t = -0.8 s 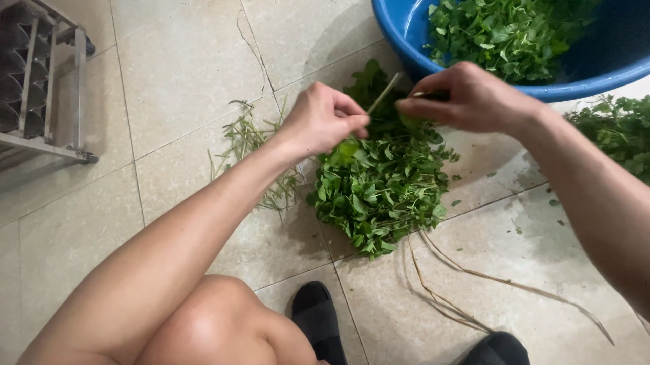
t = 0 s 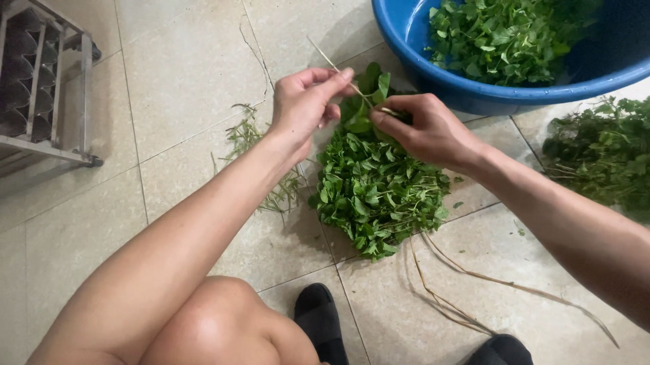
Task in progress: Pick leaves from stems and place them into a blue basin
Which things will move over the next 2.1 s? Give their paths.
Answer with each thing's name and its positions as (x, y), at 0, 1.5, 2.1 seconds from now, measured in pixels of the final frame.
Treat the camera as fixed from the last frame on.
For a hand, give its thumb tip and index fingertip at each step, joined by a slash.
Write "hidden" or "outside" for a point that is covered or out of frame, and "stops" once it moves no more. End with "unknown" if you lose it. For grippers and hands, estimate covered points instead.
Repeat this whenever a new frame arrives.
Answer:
thin green herb stem: (345, 78) (363, 89) (271, 126)
small bunch of green leaves: (391, 115) (396, 92) hidden
left hand: (348, 72)/(344, 78) (371, 91)/(367, 93) (273, 142)/(267, 139)
right hand: (374, 127)/(370, 131) (385, 96)/(384, 109) (403, 133)/(411, 133)

